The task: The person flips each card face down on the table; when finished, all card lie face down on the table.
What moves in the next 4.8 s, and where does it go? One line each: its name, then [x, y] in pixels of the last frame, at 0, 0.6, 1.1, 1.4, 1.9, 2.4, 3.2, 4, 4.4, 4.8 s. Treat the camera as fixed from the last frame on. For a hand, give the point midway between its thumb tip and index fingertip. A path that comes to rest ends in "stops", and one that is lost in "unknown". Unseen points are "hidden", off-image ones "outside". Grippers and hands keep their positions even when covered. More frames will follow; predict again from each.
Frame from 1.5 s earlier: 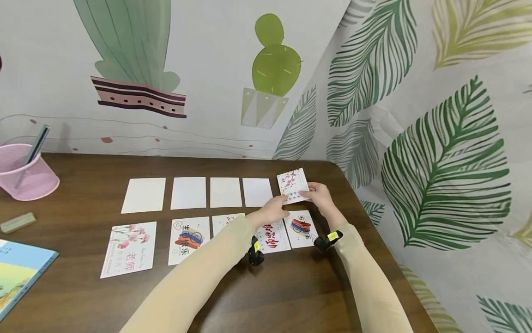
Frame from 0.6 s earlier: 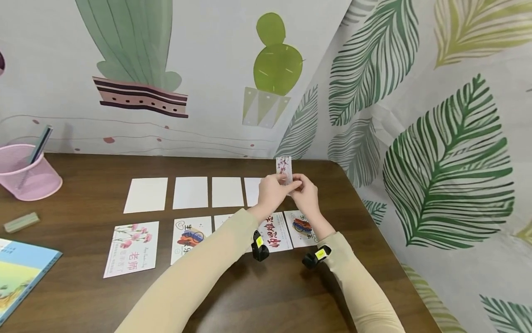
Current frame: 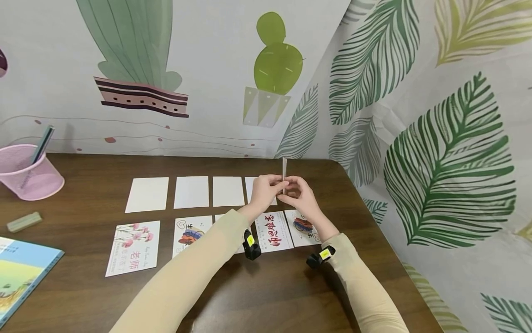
white card with red blossom branch: [284, 175] [287, 181] [290, 184] [291, 186] [293, 187] [290, 188] stops
left hand: [287, 179] [281, 184] [281, 188] [281, 189] [285, 193] [289, 197] [290, 200] [278, 203] [227, 202] [165, 204]
right hand: [284, 188] [301, 181] [302, 187] [304, 188] [306, 188] [303, 189] [302, 192] [287, 188] [247, 196] [194, 218]

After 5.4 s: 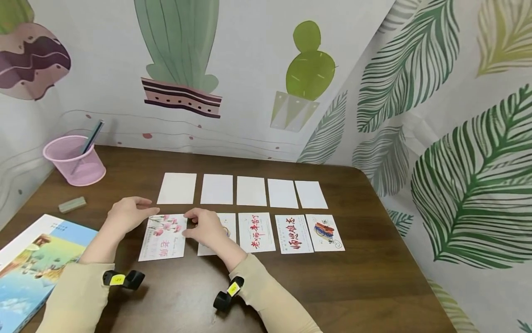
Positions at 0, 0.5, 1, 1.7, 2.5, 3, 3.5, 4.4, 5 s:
white card with pink carnations: [164, 237] [164, 237] [164, 236] [167, 230] [168, 209] [176, 206] [183, 210] [175, 217] [170, 228]
left hand: [152, 207] [154, 213] [155, 212] [159, 220] [158, 206] [172, 202] [186, 207] [159, 198] [159, 216]
right hand: [183, 225] [176, 231] [178, 230] [181, 226] [179, 210] [174, 202] [181, 201] [191, 211] [191, 221]

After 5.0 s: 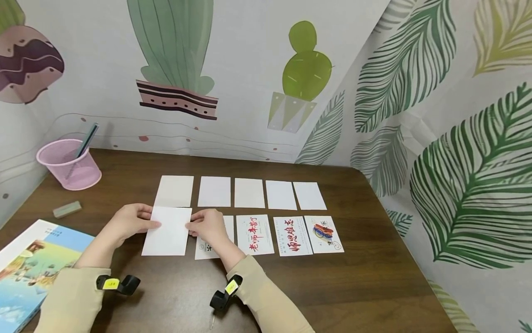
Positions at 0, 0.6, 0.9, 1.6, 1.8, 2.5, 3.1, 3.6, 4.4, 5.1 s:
birthday card with colorful cake: [214, 237] [214, 237] [214, 237] [214, 237] [214, 237] [214, 237] [214, 237] [215, 236] [216, 223] [208, 202]
left hand: [156, 220] [152, 221] [153, 221] [170, 215] [183, 216] [216, 220] [213, 226] [214, 225] [210, 221] [198, 199]
right hand: [188, 224] [188, 226] [188, 226] [192, 221] [202, 216] [222, 218] [218, 225] [218, 225] [221, 212] [212, 205]

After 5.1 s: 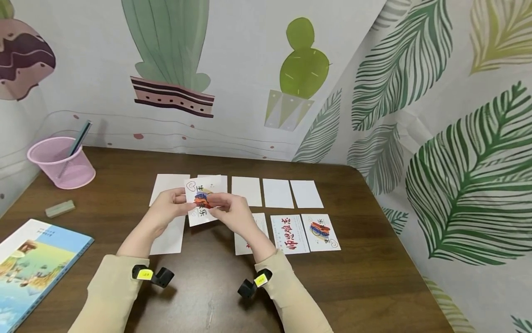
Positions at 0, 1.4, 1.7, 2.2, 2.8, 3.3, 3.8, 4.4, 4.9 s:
birthday card with colorful cake: [205, 201] [217, 203] [217, 209] [208, 221] [207, 228] stops
left hand: [195, 198] [215, 204] [197, 195] [196, 207] [194, 215] [193, 217] [197, 212] [232, 216] [250, 223]
right hand: [209, 203] [225, 196] [230, 203] [223, 213] [225, 218] [223, 218] [225, 216] [249, 211] [256, 219]

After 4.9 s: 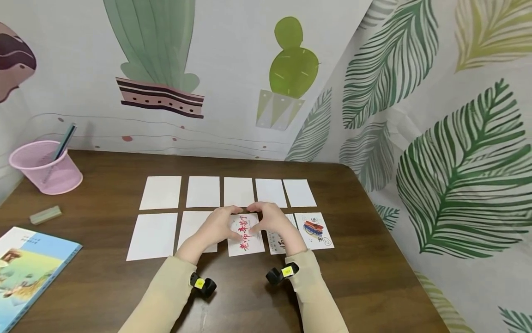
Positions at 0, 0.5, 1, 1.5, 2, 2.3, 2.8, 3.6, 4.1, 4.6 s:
white card with thin red calligraphy: [246, 234] [246, 234] [246, 234] [247, 233] [247, 232] [248, 230] [249, 212] [247, 209] [248, 207] [246, 218]
left hand: [243, 224] [240, 228] [241, 229] [241, 228] [241, 227] [242, 224] [249, 208] [253, 207] [239, 205] [233, 217]
right hand: [249, 220] [253, 219] [253, 219] [255, 211] [250, 225] [252, 223] [254, 207] [248, 199] [255, 199] [261, 206]

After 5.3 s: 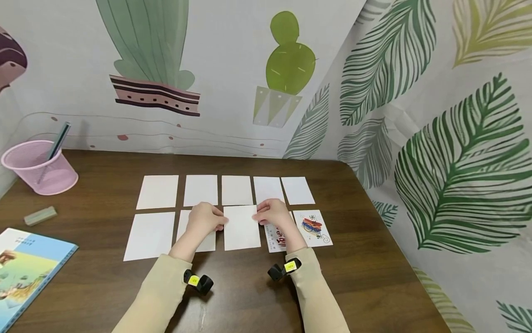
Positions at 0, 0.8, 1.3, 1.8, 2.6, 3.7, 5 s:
white card with bold dark red calligraphy: [282, 232] [282, 232] [282, 232] [282, 232] [282, 232] [282, 231] [278, 213]
left hand: [225, 220] [226, 221] [232, 219] [256, 221] [275, 223] [276, 227] [277, 213]
right hand: [255, 214] [255, 216] [261, 213] [281, 211] [292, 214] [292, 212] [282, 206]

